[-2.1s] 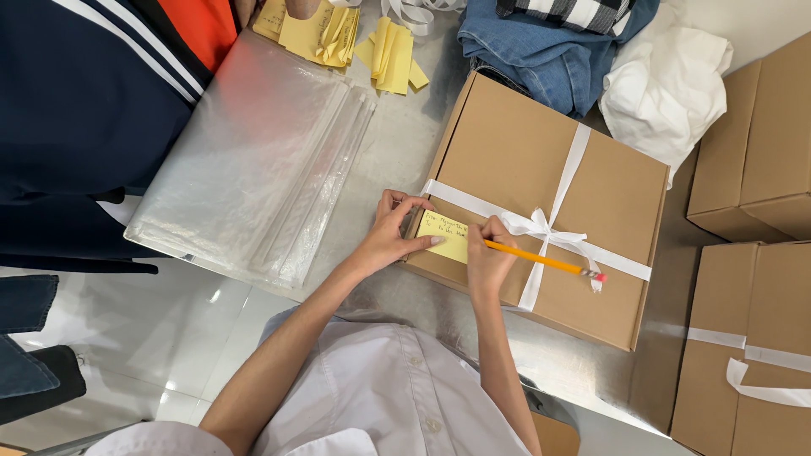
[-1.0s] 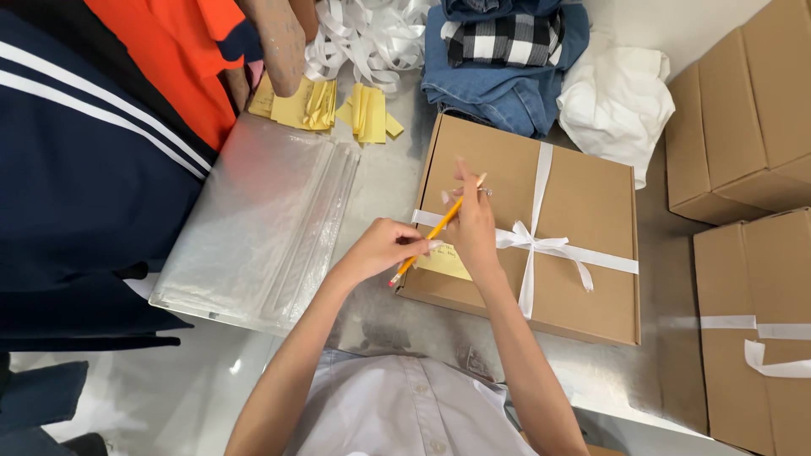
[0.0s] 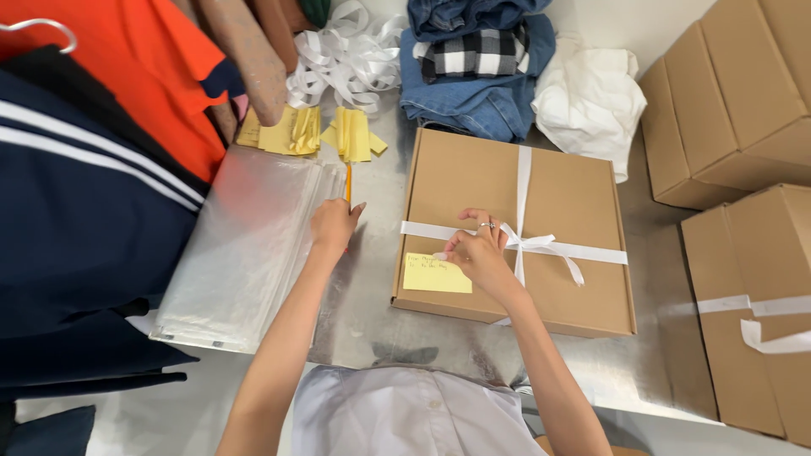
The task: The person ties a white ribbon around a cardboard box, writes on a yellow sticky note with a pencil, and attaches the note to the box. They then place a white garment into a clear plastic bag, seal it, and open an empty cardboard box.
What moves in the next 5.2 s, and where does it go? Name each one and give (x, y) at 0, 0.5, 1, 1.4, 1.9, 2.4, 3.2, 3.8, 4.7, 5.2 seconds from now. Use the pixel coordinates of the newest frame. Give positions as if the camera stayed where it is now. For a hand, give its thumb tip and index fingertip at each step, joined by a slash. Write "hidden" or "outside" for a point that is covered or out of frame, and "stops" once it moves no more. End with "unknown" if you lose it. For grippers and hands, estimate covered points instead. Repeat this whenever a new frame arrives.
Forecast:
yellow sticky note with writing: (436, 274) (557, 212) (575, 209) (572, 229) (585, 241) (568, 217) (534, 231) (506, 221) (511, 228) (507, 234)
cardboard box tied with white ribbon: (514, 231) (514, 231) (514, 231) (514, 231) (500, 227) stops
left hand: (358, 208)/(348, 222) (490, 237)/(486, 227) (501, 243)/(491, 227) (423, 228)/(413, 228) (414, 203)/(409, 205) (508, 237)/(493, 229) (502, 239)/(501, 232) (491, 221)/(494, 219) (467, 234)/(465, 234) (471, 226)/(469, 226)
right hand: (445, 259)/(449, 255) (578, 212)/(586, 204) (583, 216)/(584, 212) (586, 221)/(583, 230) (599, 236)/(601, 244) (576, 215)/(578, 207) (538, 224)/(534, 214) (508, 217)/(511, 200) (514, 217)/(525, 202) (509, 226)/(517, 211)

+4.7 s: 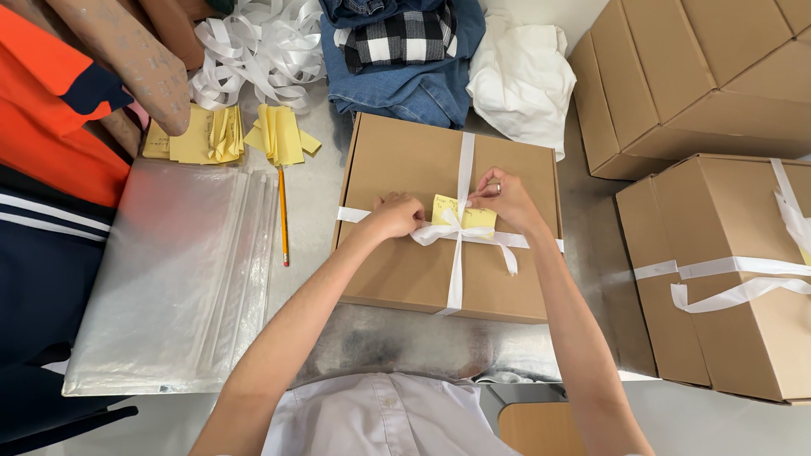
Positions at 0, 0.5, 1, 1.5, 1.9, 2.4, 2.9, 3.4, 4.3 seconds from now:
yellow sticky note with writing: (464, 217) (461, 224) (460, 220) (462, 219) (467, 228) (462, 237) (458, 235) stops
left hand: (422, 225)/(421, 225) (425, 218)/(424, 217) (432, 214)/(430, 213) (434, 215)/(432, 213) (428, 215)/(428, 212) (423, 214)/(423, 211) (431, 211)/(428, 205) (429, 219)/(422, 213) (431, 224)/(435, 211)
right hand: (466, 205)/(476, 188) (462, 214)/(469, 198) (460, 208)/(469, 192) (463, 210)/(473, 193) (467, 218)/(472, 202) (465, 223)/(461, 205) (460, 221)/(463, 200) (477, 227)/(481, 212) (471, 222)/(469, 218)

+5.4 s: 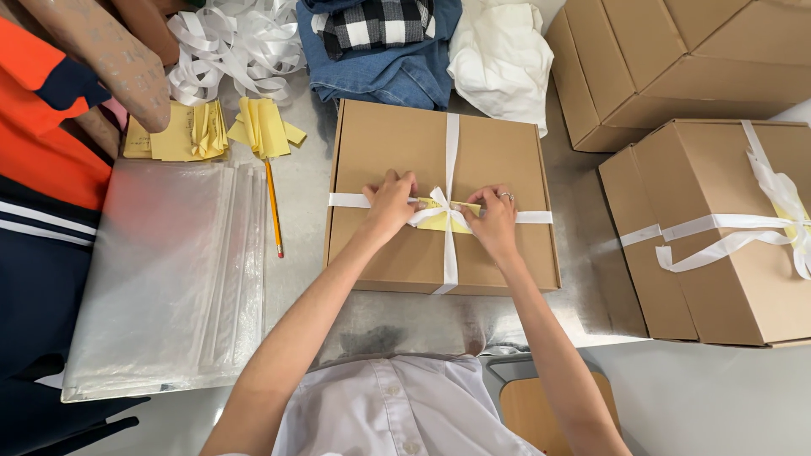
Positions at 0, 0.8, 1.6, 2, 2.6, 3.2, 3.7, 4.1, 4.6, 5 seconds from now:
yellow sticky note with writing: (447, 217) (451, 218) outside stops
cardboard box tied with white ribbon: (441, 196) (441, 196) (441, 196) (441, 202) (510, 210) (786, 265) outside outside stops
left hand: (422, 208)/(415, 194) (425, 208)/(416, 200) (363, 177)/(351, 168) (357, 194)/(342, 210) (401, 208)/(388, 211) (656, 208)/(626, 204) (706, 228)/(705, 227) (707, 249)/(710, 251) (700, 270)/(701, 273) (699, 270)/(701, 272)
right hand: (461, 210)/(469, 204) (466, 209)/(475, 207) (537, 215)/(556, 204) (535, 212)/(534, 224) (653, 250)/(626, 262) outside outside outside outside outside

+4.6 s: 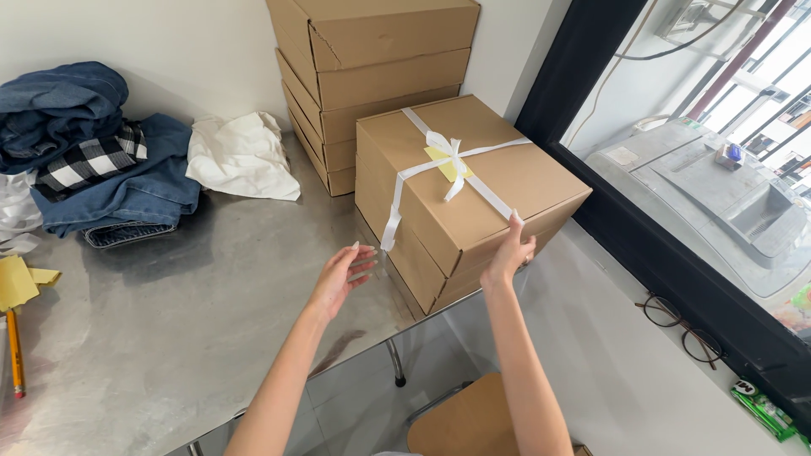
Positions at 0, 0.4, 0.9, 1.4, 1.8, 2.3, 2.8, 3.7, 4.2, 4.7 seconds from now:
left hand: (357, 245)/(369, 247) (343, 245)/(356, 247) (220, 243)/(240, 240) outside/(17, 272) outside outside outside outside outside/(7, 329) outside
right hand: (512, 211)/(530, 238) (485, 225)/(513, 216) (412, 193)/(424, 187) (258, 188)/(262, 183) (65, 232)/(64, 228) outside outside outside outside outside

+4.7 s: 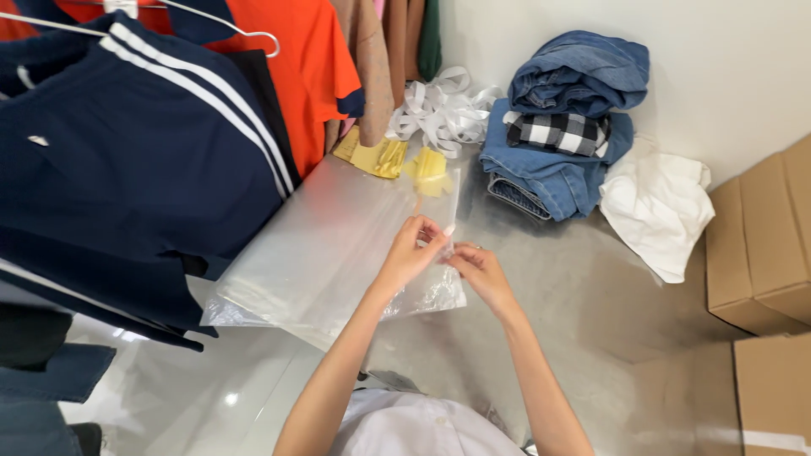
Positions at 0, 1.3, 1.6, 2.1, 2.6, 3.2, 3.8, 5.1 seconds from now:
clear plastic zip bag: (348, 251) (312, 261) (320, 257) (326, 259) (352, 247) (443, 282) (460, 289) (496, 258)
left hand: (446, 236)/(438, 234) (375, 230)/(382, 239) (312, 206)/(317, 211) (257, 208)/(267, 217) (424, 213)/(441, 229) (543, 246)/(535, 263) (536, 251)/(535, 261) (534, 223)/(524, 215)
right hand: (446, 256)/(441, 259) (379, 234)/(386, 233) (407, 202)/(413, 201) (478, 175)/(503, 164) (456, 195)/(442, 199) (537, 256)/(522, 251) (557, 279)/(557, 266) (670, 202)/(630, 223)

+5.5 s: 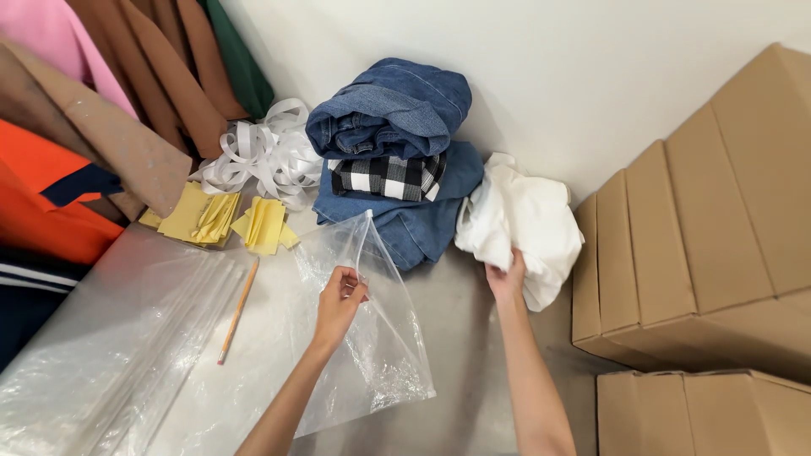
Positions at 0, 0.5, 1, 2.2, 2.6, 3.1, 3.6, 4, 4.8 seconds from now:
clear plastic zip bag: (317, 336) (302, 361) (312, 350) (291, 379) (282, 389) (286, 378) (272, 392) (267, 380) (276, 358)
white garment: (521, 228) (517, 303) (495, 357) (434, 406) (428, 402) (423, 392) (422, 377) (436, 373) (430, 327)
left hand: (364, 285)/(360, 279) (380, 314)/(381, 327) (393, 298)/(398, 312) (374, 288)/(379, 280) (390, 299)/(393, 300) (396, 304)/(399, 302) (358, 325)/(374, 299) (365, 440)/(351, 421) outside
right hand: (514, 239)/(508, 242) (517, 350)/(514, 336) (489, 414)/(538, 384) outside/(503, 397) outside/(484, 383) (456, 417)/(472, 355) (456, 369)/(458, 355) (454, 362)/(451, 361) (453, 370)/(447, 365)

